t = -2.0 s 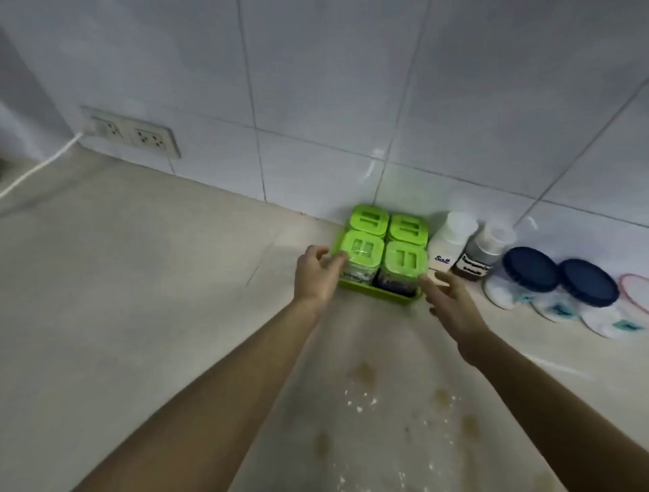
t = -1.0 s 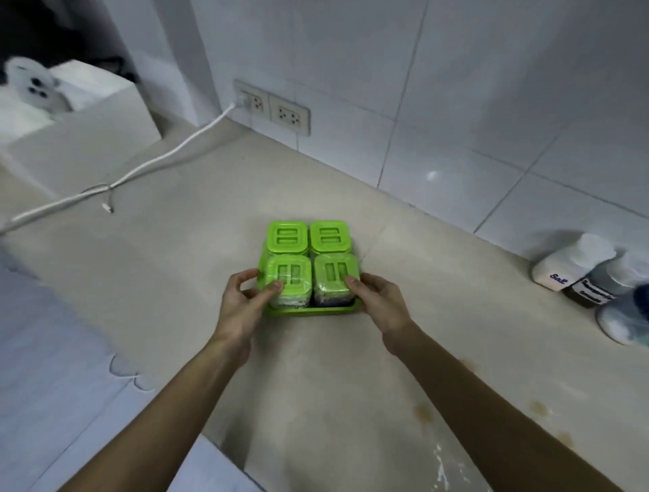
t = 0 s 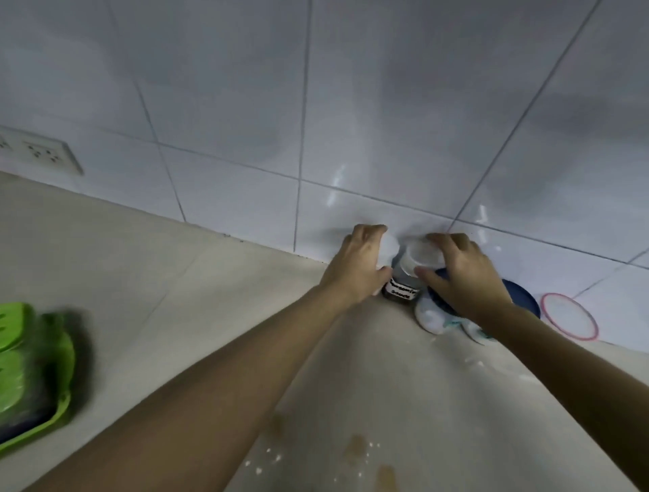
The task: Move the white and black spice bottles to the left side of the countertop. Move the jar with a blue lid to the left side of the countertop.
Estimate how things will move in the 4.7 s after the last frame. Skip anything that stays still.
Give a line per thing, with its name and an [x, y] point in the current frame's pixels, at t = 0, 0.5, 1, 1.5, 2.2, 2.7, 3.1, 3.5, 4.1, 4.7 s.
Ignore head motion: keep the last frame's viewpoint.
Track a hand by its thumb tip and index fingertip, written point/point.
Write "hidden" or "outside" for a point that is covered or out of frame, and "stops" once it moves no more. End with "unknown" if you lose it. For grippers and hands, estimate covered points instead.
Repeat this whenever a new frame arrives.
white salt bottle: [385, 254] [369, 267] [122, 292] [81, 301] stops
black spice bottle: [410, 273] [398, 271] [201, 281] [137, 289] [135, 283] stops
jar with blue lid: [438, 306] [438, 306] [438, 306] [438, 306] [438, 306] [454, 300] [354, 326] [143, 353] [113, 344] [101, 344]
jar with blue lid: [504, 309] [504, 309] [504, 309] [504, 309] [504, 309] [491, 309] [419, 318] [233, 334] [185, 328] [177, 324]
left hand: [386, 267]/[384, 228] [368, 270]/[362, 239] [116, 289]/[108, 250] [74, 299]/[64, 257] [410, 323]/[399, 285] [482, 317]/[464, 273] [370, 349]/[348, 285] [145, 374]/[128, 323] [117, 367]/[89, 325] [442, 420]/[437, 384]
right hand: [421, 274]/[431, 243] [385, 269]/[395, 239] [178, 280]/[188, 243] [110, 287]/[113, 242] [510, 337]/[525, 299] [497, 322]/[510, 283] [411, 345]/[420, 285] [210, 371]/[219, 304] [169, 370]/[183, 308] [497, 401]/[510, 372]

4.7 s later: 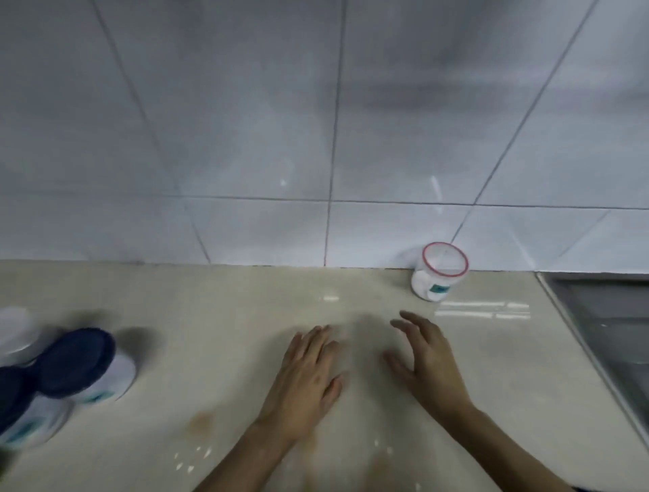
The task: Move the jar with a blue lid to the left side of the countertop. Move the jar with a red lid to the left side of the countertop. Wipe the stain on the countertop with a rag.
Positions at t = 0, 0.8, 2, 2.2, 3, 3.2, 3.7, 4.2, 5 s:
jar with red lid: [439, 271] [408, 281] [55, 455] stops
left hand: [347, 375]/[342, 347] [363, 351]/[359, 341] outside outside outside outside outside outside outside
right hand: [391, 346]/[401, 319] [390, 309]/[405, 269] outside outside outside outside outside outside outside

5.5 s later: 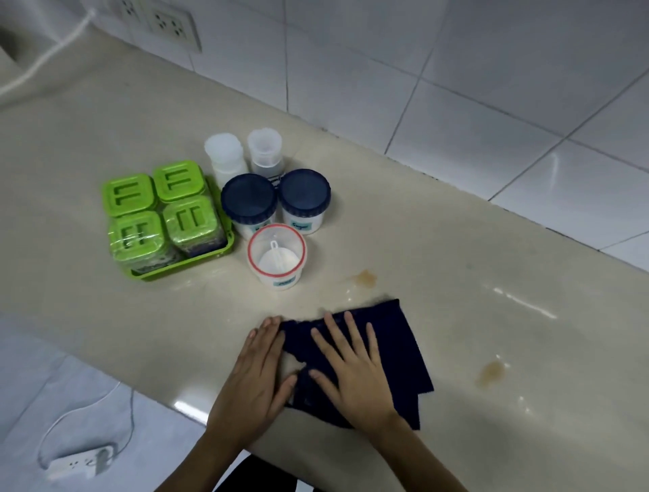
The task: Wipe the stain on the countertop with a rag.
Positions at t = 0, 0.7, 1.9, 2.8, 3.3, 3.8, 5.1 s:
dark blue rag: [358, 363] [365, 320] [508, 454] [483, 334] [480, 400] [456, 362] [558, 424]
left hand: [296, 370]/[283, 329] [295, 369]/[286, 325] [371, 402]/[355, 352] stops
right hand: [311, 369]/[315, 328] [337, 314]/[338, 283] [454, 439]/[460, 400] [462, 341]/[455, 313] [470, 426]/[459, 389] [421, 376]/[417, 339] [532, 448]/[533, 401]

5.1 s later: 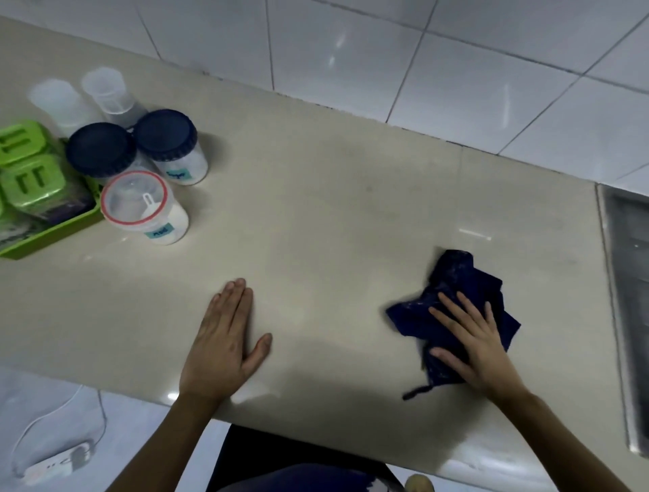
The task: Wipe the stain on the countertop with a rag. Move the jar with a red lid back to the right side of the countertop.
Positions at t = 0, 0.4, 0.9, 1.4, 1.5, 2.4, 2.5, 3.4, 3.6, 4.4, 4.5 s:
jar with red lid: [144, 206] [144, 206] [144, 206] [144, 206] [144, 206] [144, 206] [144, 206] [144, 206] [159, 206] [423, 201] [454, 194]
dark blue rag: [454, 319] [364, 281] [278, 213] [331, 250] [349, 271] [537, 432] [542, 436] hidden hidden hidden [483, 355]
left hand: [267, 332]/[247, 290] [268, 333]/[248, 289] [267, 329]/[246, 287] [266, 331]/[246, 288] [267, 333]/[247, 290] [379, 365]/[372, 325] [377, 365]/[370, 326] [134, 303]/[124, 283] [127, 301]/[117, 283] [318, 278]/[320, 258] [326, 279]/[325, 258]
right hand: [429, 343]/[429, 303] [327, 311]/[320, 276] [252, 239]/[245, 213] [308, 276]/[309, 247] [322, 294]/[323, 263] [487, 413]/[516, 389] [491, 415]/[523, 390] [171, 281]/[185, 232] [119, 243]/[142, 184] [398, 207]/[438, 172] [430, 197]/[472, 165]

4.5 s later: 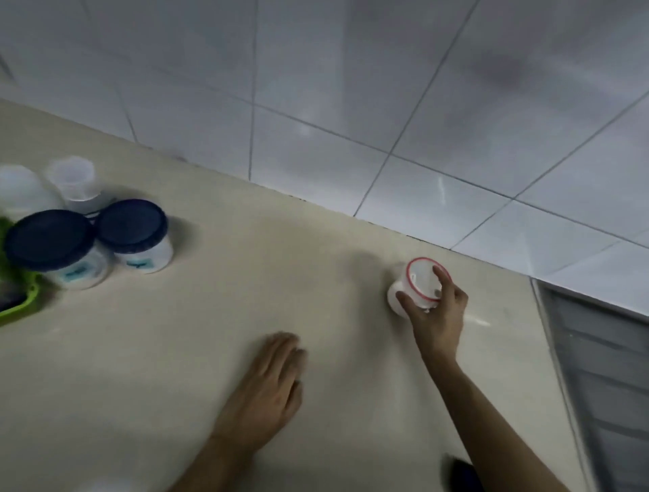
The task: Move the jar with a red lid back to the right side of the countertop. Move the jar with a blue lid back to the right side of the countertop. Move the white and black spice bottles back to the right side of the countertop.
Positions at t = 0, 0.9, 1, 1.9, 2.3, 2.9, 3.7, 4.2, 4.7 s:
white salt bottle: [22, 191] [22, 191] [22, 191] [22, 191] [22, 191] [22, 191] [22, 191] [30, 197] [36, 204]
black spice bottle: [79, 185] [79, 185] [79, 185] [79, 185] [79, 185] [79, 185] [79, 185] [79, 185] [79, 199]
jar with blue lid: [58, 249] [58, 249] [58, 249] [72, 245] [191, 264] [365, 233] [379, 230] stops
jar with blue lid: [136, 235] [136, 235] [136, 235] [136, 234] [267, 255] [407, 234] [424, 234] stops
jar with red lid: [418, 288] [453, 249] [459, 249] stops
left hand: [296, 382]/[294, 354] [302, 379]/[295, 347] [307, 375]/[304, 346] [90, 258]/[32, 226] [209, 281]/[185, 239] [389, 241]/[374, 208] [321, 267]/[321, 247] [41, 211]/[34, 171] [39, 200]/[40, 161]
right hand: [399, 295]/[434, 268] [433, 269]/[470, 238] [425, 287]/[457, 253] [113, 258]/[124, 209] [256, 283]/[277, 239] [401, 249]/[413, 217] [384, 281]/[390, 256] [161, 225]/[158, 183] [71, 195]/[68, 163]

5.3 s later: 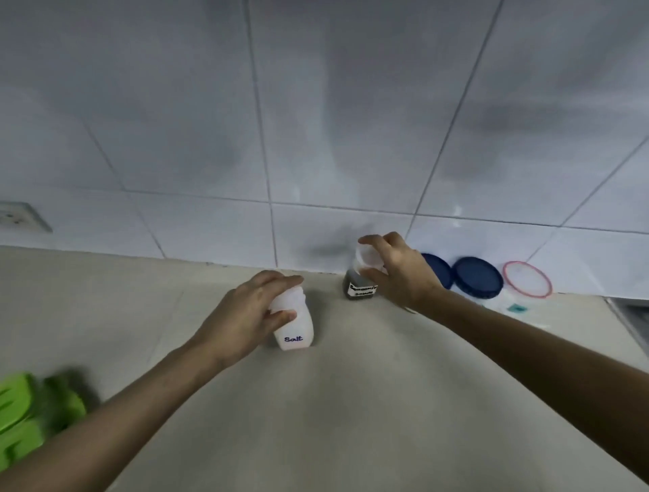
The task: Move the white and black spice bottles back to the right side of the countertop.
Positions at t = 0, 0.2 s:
white salt bottle: [292, 318] [328, 290]
black spice bottle: [364, 273] [379, 266]
left hand: [296, 306]/[306, 272] [337, 279]/[343, 250]
right hand: [363, 269]/[363, 240] [381, 260]/[379, 233]

